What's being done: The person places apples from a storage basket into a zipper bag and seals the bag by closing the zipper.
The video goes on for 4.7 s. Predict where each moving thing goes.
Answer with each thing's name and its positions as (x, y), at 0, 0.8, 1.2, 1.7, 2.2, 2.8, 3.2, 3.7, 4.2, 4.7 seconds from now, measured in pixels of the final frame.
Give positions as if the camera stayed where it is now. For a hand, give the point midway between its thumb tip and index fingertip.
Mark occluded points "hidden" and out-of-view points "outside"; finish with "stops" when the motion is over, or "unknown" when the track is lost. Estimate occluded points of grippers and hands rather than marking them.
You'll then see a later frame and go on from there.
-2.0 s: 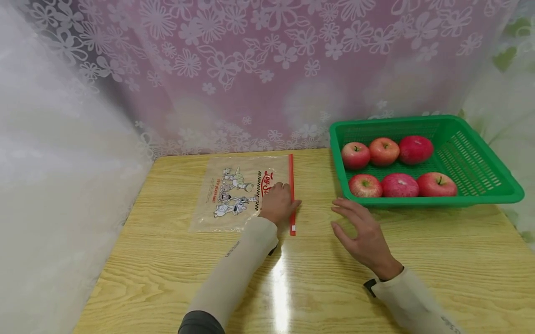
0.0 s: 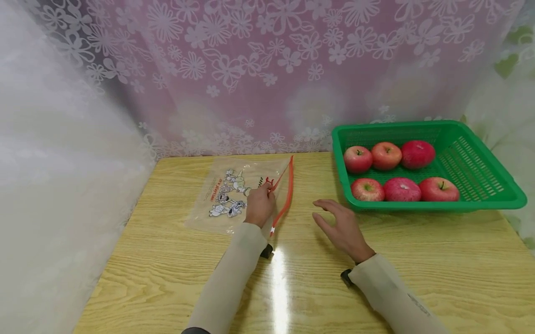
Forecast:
clear zipper bag with red zip: (242, 195) (243, 199) (244, 200) (245, 202) (247, 204) (247, 205) (247, 207) (247, 204) stops
left hand: (279, 190) (281, 194) (282, 194) (277, 194) (268, 186) (257, 181) (258, 180) (264, 181) (268, 183) (270, 184)
right hand: (319, 209) (296, 194) (294, 194) (298, 194) (301, 195) (304, 195) (305, 195) (306, 194) (303, 192) (302, 191)

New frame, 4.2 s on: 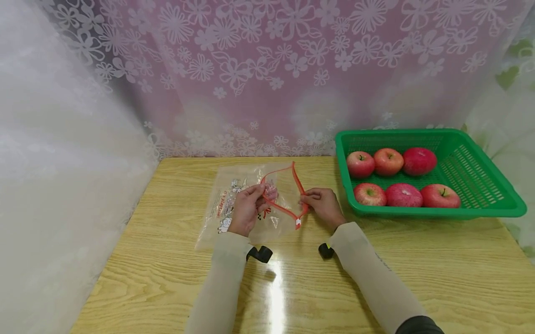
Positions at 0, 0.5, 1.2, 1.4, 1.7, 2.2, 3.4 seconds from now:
right hand: (306, 195) (305, 194) (307, 188) (309, 185) (310, 182) (318, 176) (369, 165)

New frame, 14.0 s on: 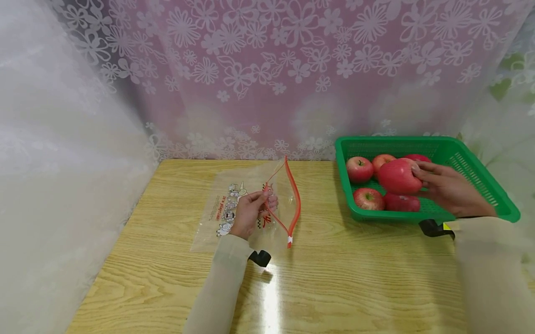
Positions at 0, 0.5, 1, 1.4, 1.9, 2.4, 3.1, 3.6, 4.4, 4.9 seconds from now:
red apple: (400, 176) (380, 177) (361, 178) (343, 179) (323, 182) (308, 186) (297, 196) (296, 200) (295, 204) (288, 209)
right hand: (415, 167) (395, 167) (374, 168) (353, 167) (333, 168) (316, 174) (302, 186) (300, 190) (298, 193) (301, 188)

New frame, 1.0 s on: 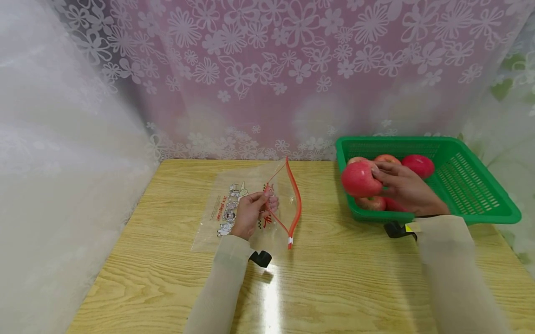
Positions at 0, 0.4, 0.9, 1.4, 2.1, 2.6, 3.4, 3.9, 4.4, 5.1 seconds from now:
red apple: (362, 178) (343, 179) (324, 182) (308, 187) (298, 196) (296, 200) (295, 204) (289, 209) stops
right hand: (375, 168) (354, 167) (334, 168) (317, 175) (303, 186) (301, 190) (298, 193) (302, 188) (310, 184) (321, 179)

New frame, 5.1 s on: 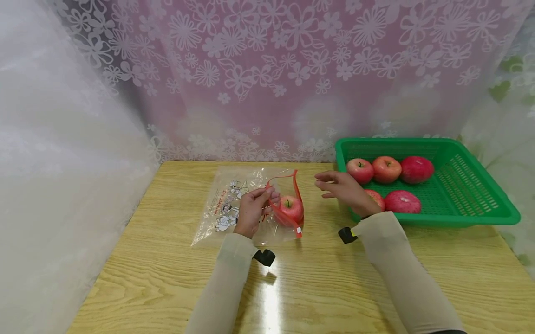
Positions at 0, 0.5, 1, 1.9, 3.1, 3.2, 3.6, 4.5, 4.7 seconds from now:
right hand: (320, 180) (330, 176) (350, 171) (393, 174) (418, 179) (418, 179) (417, 180) (413, 182) (413, 183)

